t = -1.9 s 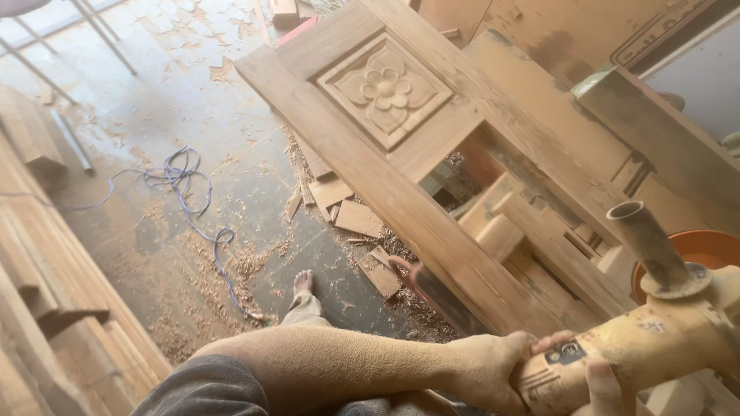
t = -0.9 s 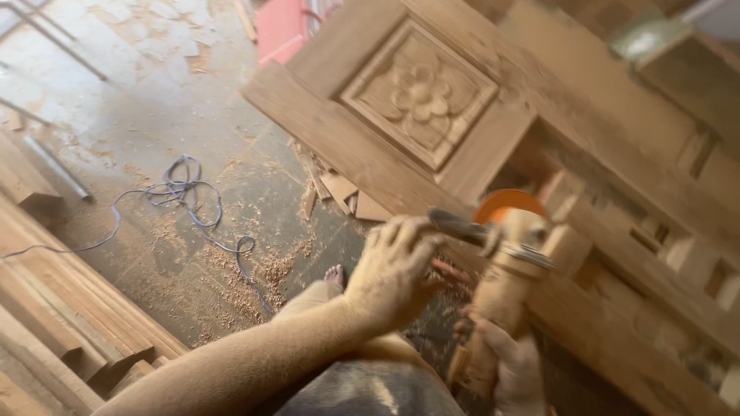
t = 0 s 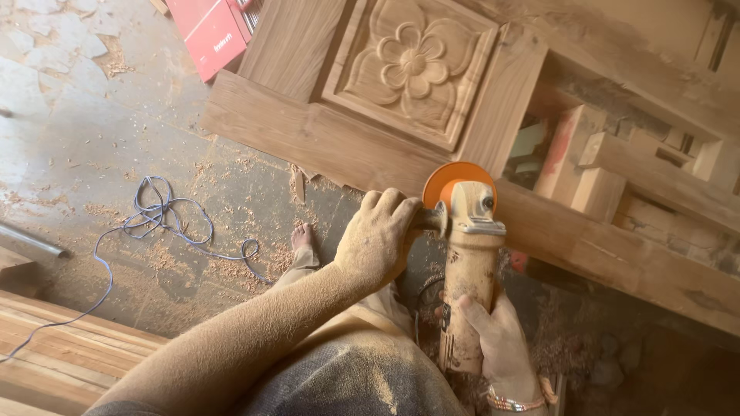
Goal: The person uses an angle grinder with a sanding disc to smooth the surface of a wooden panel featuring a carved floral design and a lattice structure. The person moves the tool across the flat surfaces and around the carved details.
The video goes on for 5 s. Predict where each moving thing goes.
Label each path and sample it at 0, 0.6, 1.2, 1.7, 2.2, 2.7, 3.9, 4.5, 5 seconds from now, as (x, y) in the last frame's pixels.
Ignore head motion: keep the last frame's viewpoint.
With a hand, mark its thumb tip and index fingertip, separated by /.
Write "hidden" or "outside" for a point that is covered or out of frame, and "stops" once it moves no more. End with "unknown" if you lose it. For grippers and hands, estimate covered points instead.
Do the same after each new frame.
angle grinder with orange sanding disc: (472, 260) (381, 222) (392, 226) (527, 295) (425, 239) (290, 163) (300, 177) (420, 229) (531, 274)
left hand: (416, 232)/(422, 208) (332, 197)/(332, 182) (345, 195)/(354, 186) (493, 260)/(501, 237) (380, 206)/(393, 200) (238, 139)/(243, 134) (250, 149)/(254, 137) (370, 191)/(386, 181) (487, 243)/(506, 217)
right hand: (468, 293)/(460, 282) (372, 251)/(372, 235) (393, 256)/(377, 248) (539, 321)/(505, 308) (434, 266)/(409, 254) (302, 185)/(295, 182) (314, 203)/(301, 194) (433, 257)/(406, 247) (541, 304)/(501, 290)

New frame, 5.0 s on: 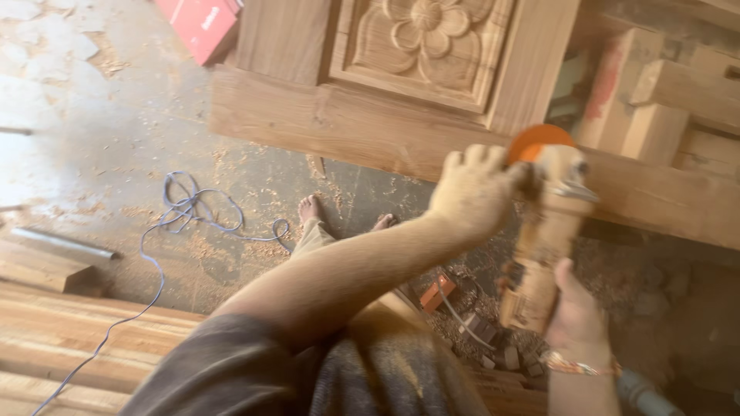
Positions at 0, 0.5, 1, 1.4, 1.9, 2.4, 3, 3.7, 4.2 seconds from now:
angle grinder with orange sanding disc: (553, 229) (450, 224) (272, 181) (330, 201) (514, 260) (400, 213) (481, 237) (475, 246) (536, 244)
left hand: (500, 201)/(519, 170) (388, 191)/(407, 170) (209, 160)/(210, 145) (272, 182)/(278, 165) (454, 230)/(482, 195) (337, 181)/(351, 176) (427, 204)/(438, 184) (422, 212)/(430, 207) (475, 220)/(494, 189)
right hand: (567, 259)/(521, 249) (463, 252)/(431, 244) (280, 206)/(271, 200) (342, 231)/(321, 220) (527, 290)/(488, 281) (416, 241)/(391, 239) (496, 266)/(459, 260) (492, 276)/(456, 267) (547, 275)/(507, 267)

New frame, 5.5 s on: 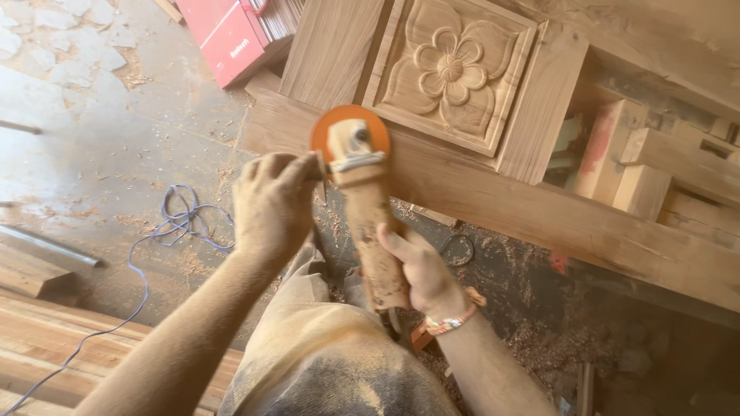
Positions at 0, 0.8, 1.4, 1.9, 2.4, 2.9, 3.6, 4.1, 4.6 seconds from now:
angle grinder with orange sanding disc: (368, 205) (426, 223) (559, 264) (477, 260) (582, 275) (651, 285) (399, 242) (450, 242) (358, 213)
left hand: (313, 178)/(315, 158) (364, 195)/(383, 167) (511, 231)/(527, 194) (417, 219)/(437, 210) (544, 234)/(551, 216) (618, 251)/(629, 221) (342, 212)/(351, 206) (394, 219)/(409, 210) (295, 195)/(302, 184)
right hand: (383, 225)/(357, 222) (446, 247)/(415, 246) (576, 290)/(529, 284) (497, 287)/(457, 274) (597, 301)/(550, 291) (667, 312)/(612, 297) (414, 275)/(382, 271) (468, 266)/(436, 264) (381, 227)/(364, 227)

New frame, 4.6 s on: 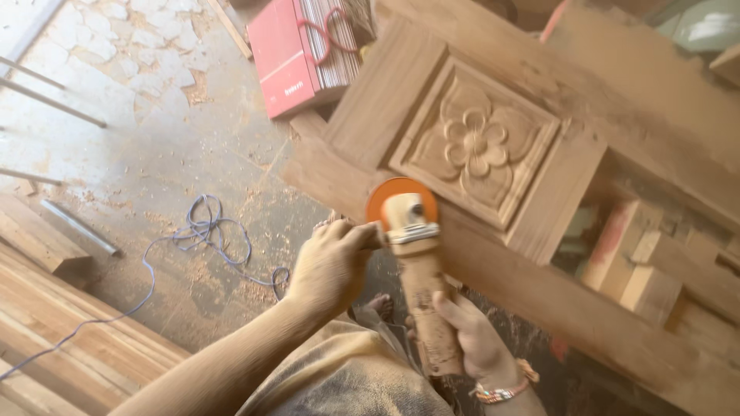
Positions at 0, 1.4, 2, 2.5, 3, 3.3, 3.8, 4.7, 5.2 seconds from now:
angle grinder with orange sanding disc: (422, 274) (493, 119) (395, 261) (473, 333) (547, 396) (548, 392) (525, 210) (514, 115) (641, 184)
left hand: (369, 246)/(376, 235) (437, 87)/(443, 89) (332, 246)/(333, 224) (424, 298)/(436, 269) (511, 338)/(542, 327) (517, 341)/(532, 325) (488, 161)/(490, 160) (486, 69)/(480, 70) (607, 138)/(614, 122)
right hand: (442, 294)/(418, 286) (516, 132)/(481, 149) (417, 280)/(395, 277) (491, 359)/(460, 342) outside/(511, 403) (525, 399)/(502, 382) (521, 265)/(502, 244) (525, 143)/(503, 141) (644, 213)/(606, 213)

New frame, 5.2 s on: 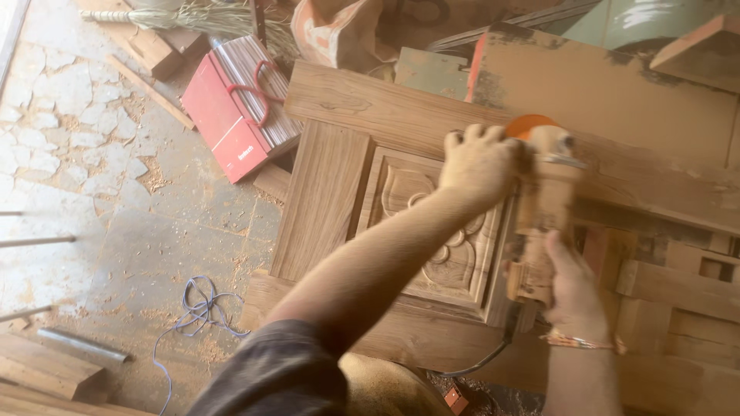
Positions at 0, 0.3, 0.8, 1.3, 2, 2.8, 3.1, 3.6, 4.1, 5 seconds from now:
angle grinder with orange sanding disc: (547, 202) (514, 193) (328, 137) (368, 135) (571, 193) (350, 161) (305, 154) (372, 160) (487, 192) (544, 208)
left hand: (506, 165)/(511, 148) (474, 165)/(478, 137) (280, 103)/(286, 99) (328, 99)/(329, 95) (542, 150)/(546, 136) (308, 132)/(309, 118) (262, 124)/(263, 113) (329, 125)/(332, 112) (443, 170)/(457, 133) (496, 169)/(511, 149)
right hand: (554, 232)/(526, 233) (513, 219)/(488, 225) (329, 160)/(330, 159) (375, 164)/(371, 168) (585, 220)/(548, 221) (355, 192)/(346, 197) (307, 179)/(308, 180) (379, 189)/(366, 198) (484, 219)/(460, 221) (543, 238)/(513, 239)

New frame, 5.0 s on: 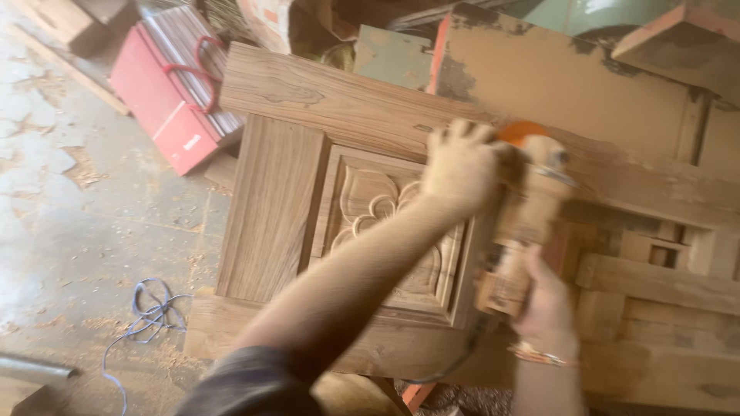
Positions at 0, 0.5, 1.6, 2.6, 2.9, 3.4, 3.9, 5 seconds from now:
angle grinder with orange sanding disc: (533, 214) (495, 192) (555, 198) (668, 268) outside (668, 335) (572, 312) (424, 357)
left hand: (490, 173)/(504, 153) (437, 151)/(461, 132) (519, 165)/(525, 139) (643, 231)/(666, 185) (614, 411)/(589, 329) outside (292, 368)/(273, 346) (377, 415)/(351, 384)
right hand: (531, 242)/(500, 241) (493, 229)/(470, 228) (559, 225)/(522, 228) (655, 296)/(618, 283) (702, 339)/(668, 313) (676, 395)/(638, 343) (583, 387)/(553, 334) (467, 401)/(436, 348)

